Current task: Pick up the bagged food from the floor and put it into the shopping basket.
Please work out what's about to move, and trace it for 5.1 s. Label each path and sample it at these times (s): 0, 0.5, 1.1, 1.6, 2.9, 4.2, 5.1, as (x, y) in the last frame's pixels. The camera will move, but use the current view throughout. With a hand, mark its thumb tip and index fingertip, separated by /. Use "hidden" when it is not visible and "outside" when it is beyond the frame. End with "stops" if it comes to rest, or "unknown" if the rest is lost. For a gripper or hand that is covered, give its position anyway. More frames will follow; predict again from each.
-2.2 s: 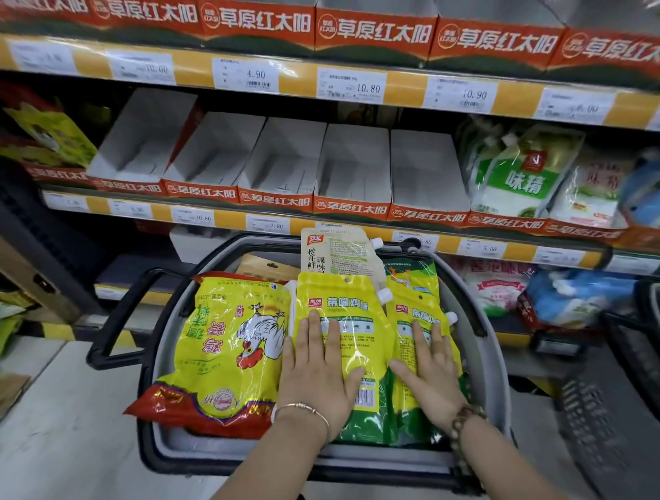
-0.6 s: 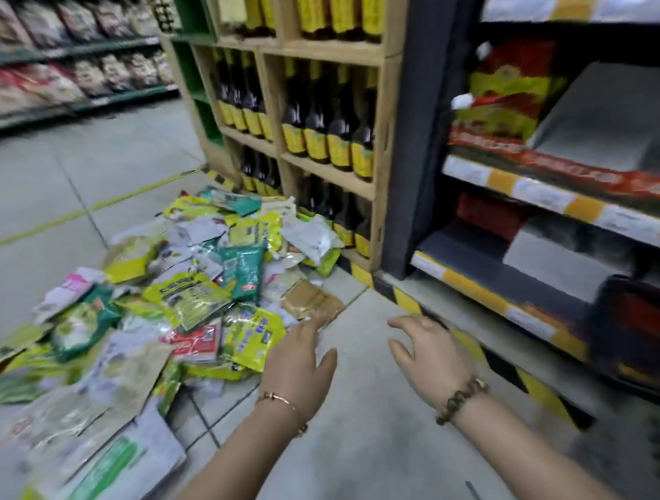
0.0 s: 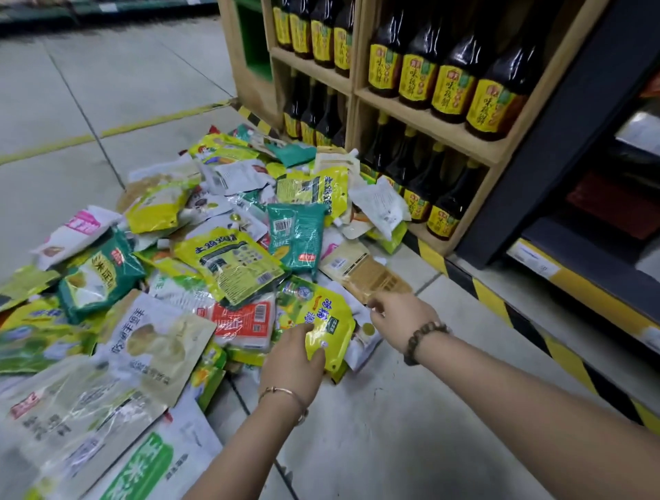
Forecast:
yellow-green chicken seasoning spout pouch: (318, 320) (315, 321) (358, 321) (232, 387) (210, 407) outside outside
white bag with red label: (239, 320) (239, 320) (239, 320) (239, 320) (298, 346) outside outside
yellow chicken bouillon spout pouch: (229, 263) (229, 263) (229, 263) (227, 260) (271, 294) stops
left hand: (320, 341)/(312, 317) (280, 351)/(274, 326) (317, 351)/(281, 310) (235, 408)/(232, 404) (210, 418)/(207, 415) outside outside
right hand: (373, 308)/(368, 299) (323, 338)/(332, 340) (356, 282)/(361, 269) (231, 294)/(245, 280) (306, 332)/(316, 326) outside outside

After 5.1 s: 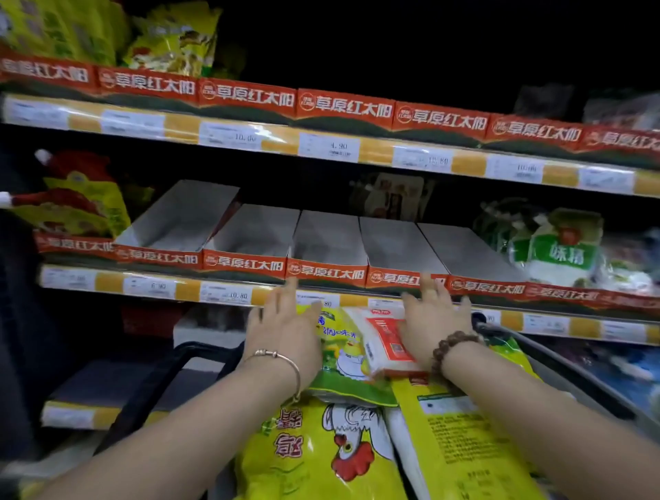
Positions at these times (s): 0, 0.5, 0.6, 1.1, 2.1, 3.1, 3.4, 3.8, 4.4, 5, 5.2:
yellow-green chicken seasoning spout pouch: (340, 356) (326, 363) stops
white bag with red label: (387, 340) (402, 346) stops
left hand: (321, 329)/(322, 298) (350, 360)/(335, 331) (349, 359)/(335, 330) (302, 357)/(301, 337) outside outside outside unknown
right hand: (395, 314)/(397, 291) (366, 350)/(361, 324) (365, 350)/(362, 323) (328, 334)/(324, 305) outside outside outside outside unknown

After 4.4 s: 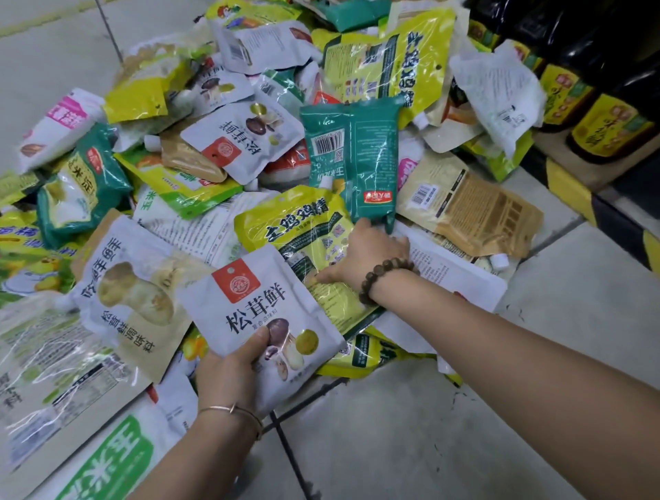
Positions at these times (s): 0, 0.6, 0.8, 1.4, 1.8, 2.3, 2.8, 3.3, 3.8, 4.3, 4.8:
small white matsutake seasoning packet: (260, 322) (458, 373) hidden hidden hidden hidden hidden hidden hidden hidden hidden
yellow chicken bouillon spout pouch: (309, 253) outside hidden hidden hidden hidden hidden hidden hidden hidden hidden
large white matsutake spout pouch: (443, 289) (443, 289) (443, 289) (443, 289) (443, 289) (443, 289) (443, 289) (443, 289) (443, 289) (443, 289) (423, 289)
left hand: (268, 327)/(259, 312) (436, 435)/(434, 383) unknown
right hand: (314, 272)/(356, 237) outside unknown

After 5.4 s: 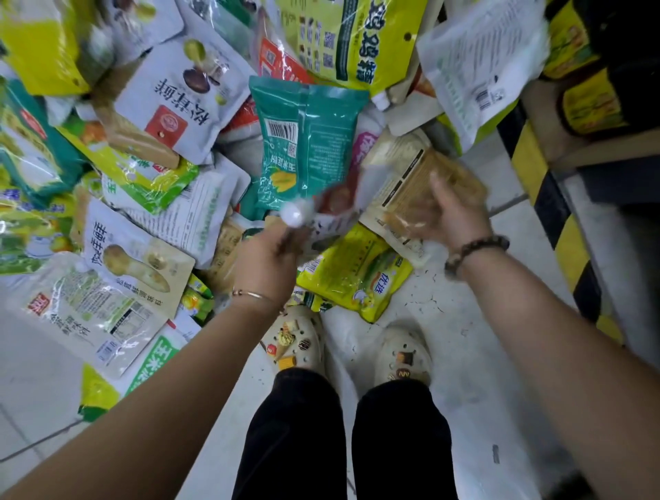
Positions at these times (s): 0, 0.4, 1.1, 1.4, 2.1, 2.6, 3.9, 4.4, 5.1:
large white matsutake spout pouch: (330, 206) (315, 222) (356, 257) (503, 406) outside outside outside stops
gold seasoning pouch: (428, 191) (406, 189) (534, 270) outside outside outside outside stops
left hand: (295, 226)/(302, 241) (293, 227)/(300, 235) (328, 233)/(326, 259) (492, 344)/(438, 395) unknown
right hand: (420, 173)/(413, 191) (400, 204)/(448, 164) (562, 261)/(593, 260) outside outside outside outside outside (519, 495)/(540, 417)

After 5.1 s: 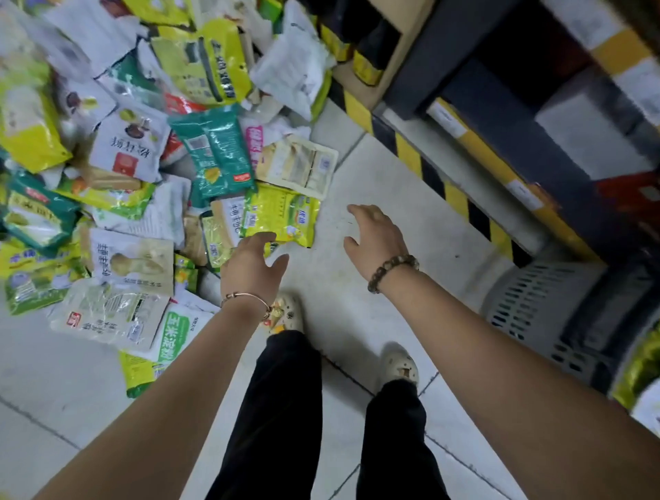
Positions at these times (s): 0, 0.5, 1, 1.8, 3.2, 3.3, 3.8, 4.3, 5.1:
yellow-green chicken seasoning flat bag: (282, 214) (282, 214) (277, 213) (277, 209) (555, 344) (590, 380) outside outside outside
cream and gold spout pouch: (297, 165) (297, 165) (289, 168) (299, 158) outside outside outside outside outside
left hand: (280, 252)/(270, 232) (276, 240)/(270, 220) (293, 245)/(294, 203) (280, 213)/(289, 196) (565, 304)/(566, 331) (606, 336)/(600, 358) outside outside outside
right hand: (345, 231)/(347, 201) (310, 195)/(309, 176) (304, 170)/(307, 144) (304, 146)/(314, 137) outside outside outside outside outside

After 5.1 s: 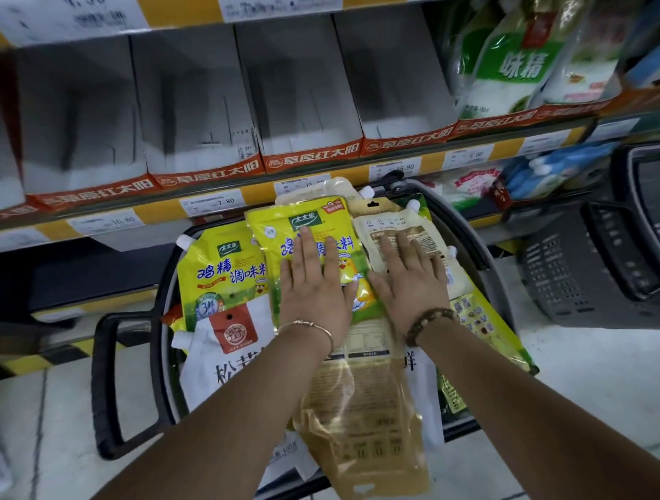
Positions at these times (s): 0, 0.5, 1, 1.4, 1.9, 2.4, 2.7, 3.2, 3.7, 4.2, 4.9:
white and tan mushroom seasoning packet: outside outside outside outside outside outside outside outside (64, 473) (63, 459) outside
left hand: (351, 271)/(322, 230) (358, 268)/(333, 226) (234, 319)/(243, 292) outside outside outside outside outside outside outside outside
right hand: (374, 268)/(386, 232) (375, 262)/(386, 230) (324, 294)/(323, 259) (72, 374)/(74, 337) outside outside outside outside outside/(23, 489) (10, 491)/(26, 473) outside

